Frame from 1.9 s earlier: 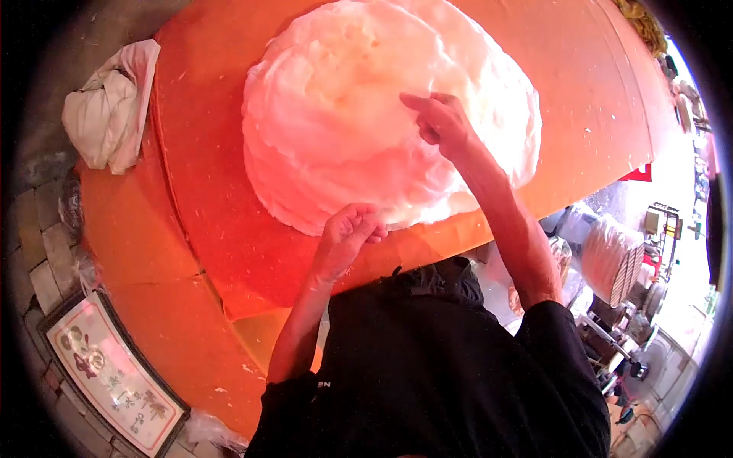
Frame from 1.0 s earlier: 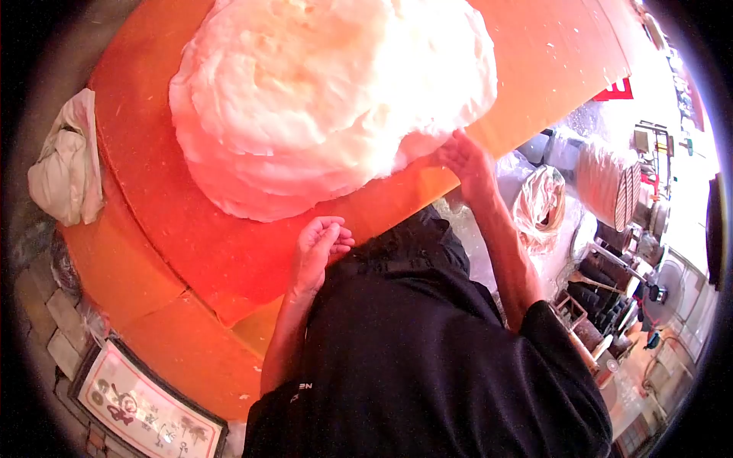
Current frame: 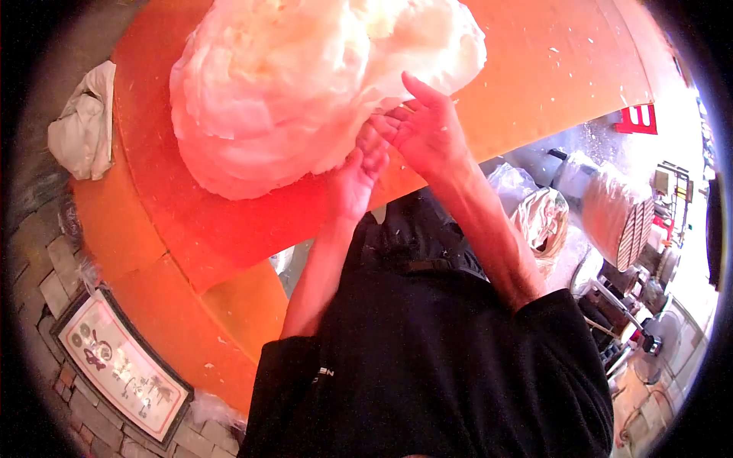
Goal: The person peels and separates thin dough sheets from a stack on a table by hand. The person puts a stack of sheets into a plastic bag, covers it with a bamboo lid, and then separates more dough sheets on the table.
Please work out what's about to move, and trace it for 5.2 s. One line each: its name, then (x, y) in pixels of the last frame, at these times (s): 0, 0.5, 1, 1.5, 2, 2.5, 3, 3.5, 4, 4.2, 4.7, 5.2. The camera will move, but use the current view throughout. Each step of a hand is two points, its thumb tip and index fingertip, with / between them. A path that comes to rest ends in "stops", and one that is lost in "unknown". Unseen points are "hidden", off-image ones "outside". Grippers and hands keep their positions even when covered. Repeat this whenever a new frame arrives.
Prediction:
stack of thin white dough sheets: (315, 74) (317, 66) (315, 66) (315, 67) (305, 72) (297, 73) (306, 62) (311, 56) (311, 59) (311, 60) (313, 68) (305, 59)
left hand: (352, 147)/(360, 132) (300, 103)/(301, 76) (308, 104)/(305, 81) (311, 107)/(307, 86) (338, 142)/(342, 130) (277, 107)/(301, 90) (231, 91)/(250, 62) (214, 73)/(235, 46) (285, 79)/(255, 46) (276, 79)/(255, 56) (272, 118)/(274, 107) (289, 146)/(293, 139)
right hand: (411, 79)/(387, 94) (445, 99)/(414, 103) (401, 69)/(390, 61) (409, 67)/(389, 59) (381, 28)/(357, 27) (379, 11)/(347, 15) (390, 69)/(368, 72) (366, 48)/(357, 49) (351, 59)/(344, 58) (353, 65)/(346, 63) (341, 65)/(336, 64) (354, 122)/(350, 119)

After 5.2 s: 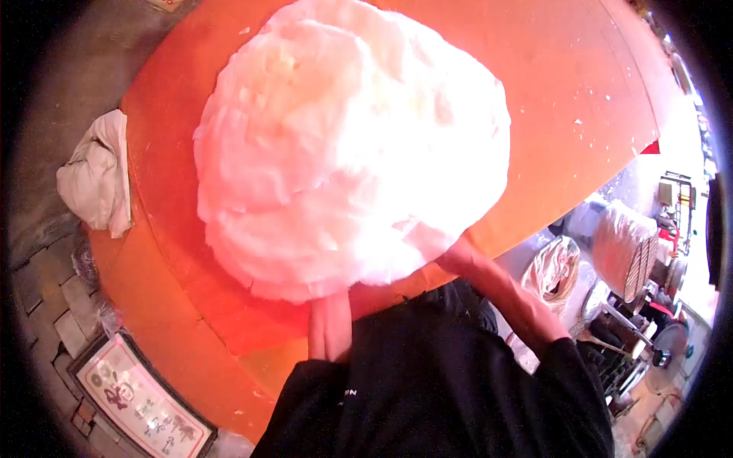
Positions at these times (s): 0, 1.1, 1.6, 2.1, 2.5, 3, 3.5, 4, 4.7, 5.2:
stack of thin white dough sheets: (347, 149) (414, 60) (573, 93) (615, 100) (645, 102) hidden (651, 62) stops
left hand: (343, 253)/(342, 238) (483, 207)/(475, 198) (585, 164)/(572, 155) (621, 126)/(610, 119) (663, 112)/(654, 105) unknown
right hand: (408, 236)/(403, 229) (570, 230)/(583, 127) (690, 211)/(694, 166) (698, 169)/(700, 147) unknown

